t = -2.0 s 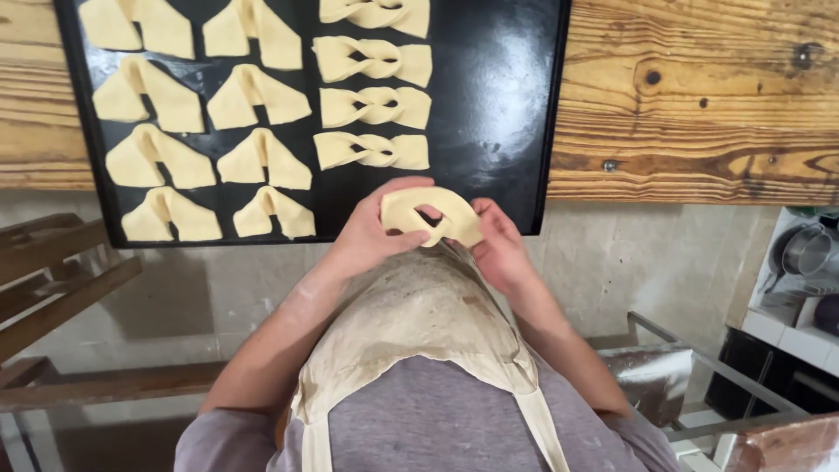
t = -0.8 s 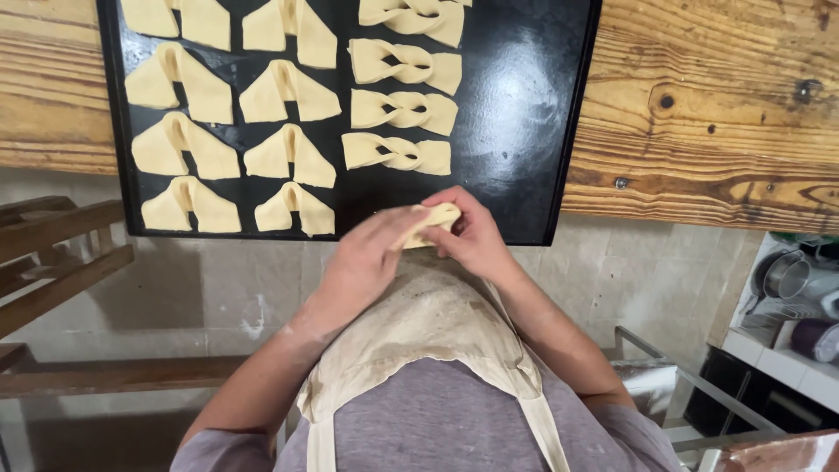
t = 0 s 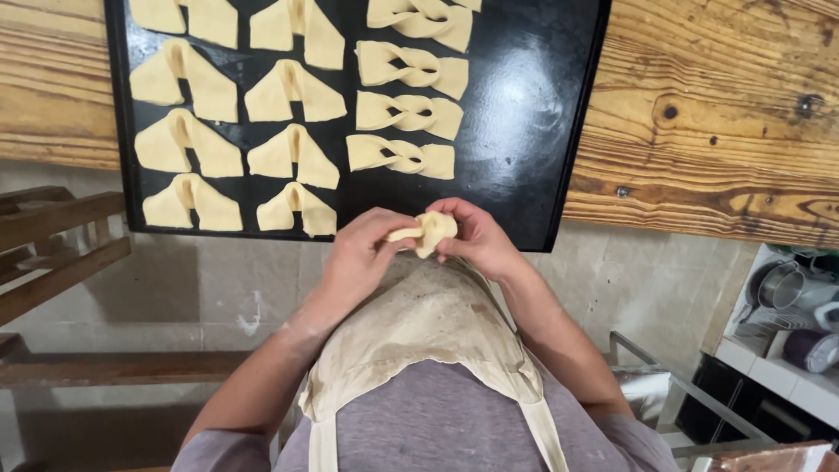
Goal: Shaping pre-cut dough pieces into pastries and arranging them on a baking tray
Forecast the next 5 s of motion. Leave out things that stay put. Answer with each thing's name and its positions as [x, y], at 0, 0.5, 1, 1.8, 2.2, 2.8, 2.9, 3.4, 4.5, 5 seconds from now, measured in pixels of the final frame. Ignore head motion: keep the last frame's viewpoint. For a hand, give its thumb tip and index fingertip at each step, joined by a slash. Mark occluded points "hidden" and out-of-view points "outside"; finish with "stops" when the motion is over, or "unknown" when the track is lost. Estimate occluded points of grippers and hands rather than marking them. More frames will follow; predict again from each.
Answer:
slit dough strip pastry: [427, 232] [401, 197] [398, 189] stops
slit dough strip pastry: hidden hidden hidden hidden outside [376, 177] [392, 185] [415, 243] [465, 272] [396, 235]
left hand: [408, 233]/[418, 220] [361, 200]/[361, 184] [346, 176]/[338, 162] outside outside [340, 173]/[352, 143] [347, 168]/[351, 148] [386, 251]/[364, 227] [433, 309]/[462, 299] [354, 239]/[356, 228]
right hand: [433, 242]/[427, 210] [445, 199]/[448, 187] [466, 191]/[469, 180] [483, 237]/[489, 227] [460, 216]/[471, 201] [406, 169]/[405, 141] [441, 195]/[439, 170] [453, 245]/[456, 227] [461, 259]/[471, 223] [445, 236]/[448, 216]

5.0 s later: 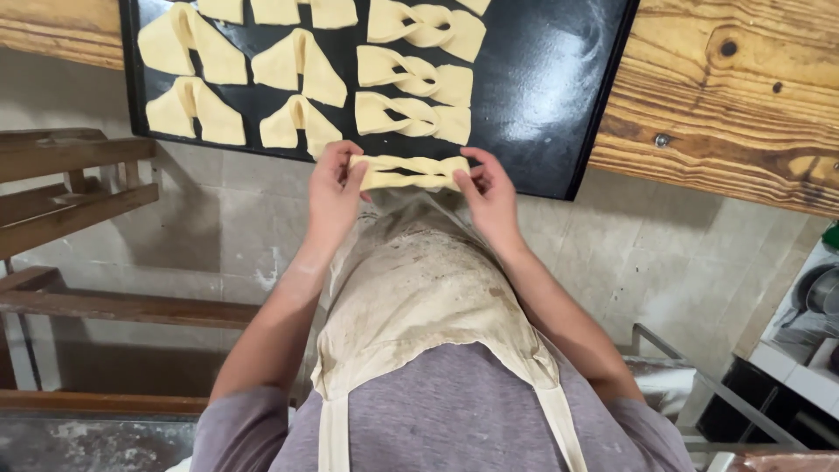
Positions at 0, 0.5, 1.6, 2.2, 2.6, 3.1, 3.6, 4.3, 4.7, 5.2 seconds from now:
left hand: [363, 166]/[366, 154] [376, 159]/[368, 142] [364, 118]/[378, 88] [363, 64]/[381, 29] [373, 18]/outside outside outside outside [304, 5]/outside outside
right hand: [460, 174]/[464, 152] [448, 169]/[448, 157] [473, 109]/[474, 83] [461, 72]/[466, 39] [475, 30]/outside outside outside outside [583, 200]/[603, 189] [669, 167]/[684, 154]

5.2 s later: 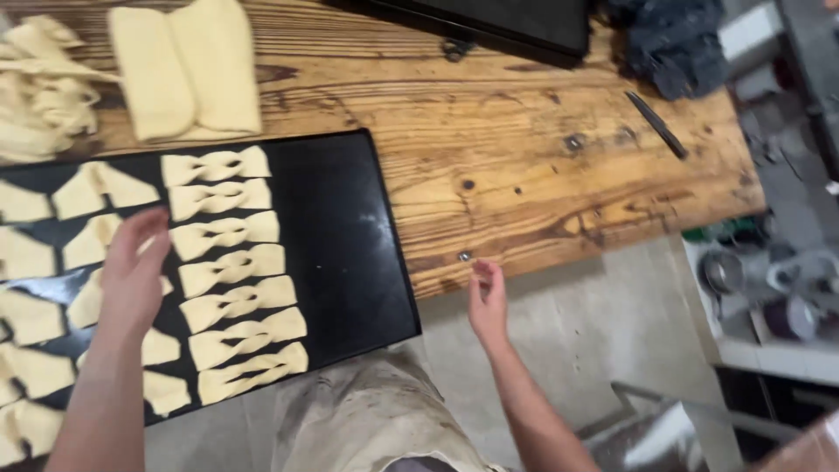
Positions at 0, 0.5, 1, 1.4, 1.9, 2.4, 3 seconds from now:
large folded dough sheet: [186, 72] [186, 72] [149, 19] [147, 4] [280, 95] [602, 190] [582, 159]
left hand: [163, 235]/[160, 216] [184, 64]/[152, 55] [148, 10]/[141, 35] [172, 24]/[136, 12] [270, 159]/[256, 137] [544, 178]/[527, 153] [555, 213]/[542, 179]
right hand: [473, 276]/[478, 262] [298, 107]/[314, 83] [240, 20]/[251, 38] [220, 36]/[241, 22] [372, 187]/[400, 170] [608, 195]/[642, 167] [547, 150]/[547, 129]

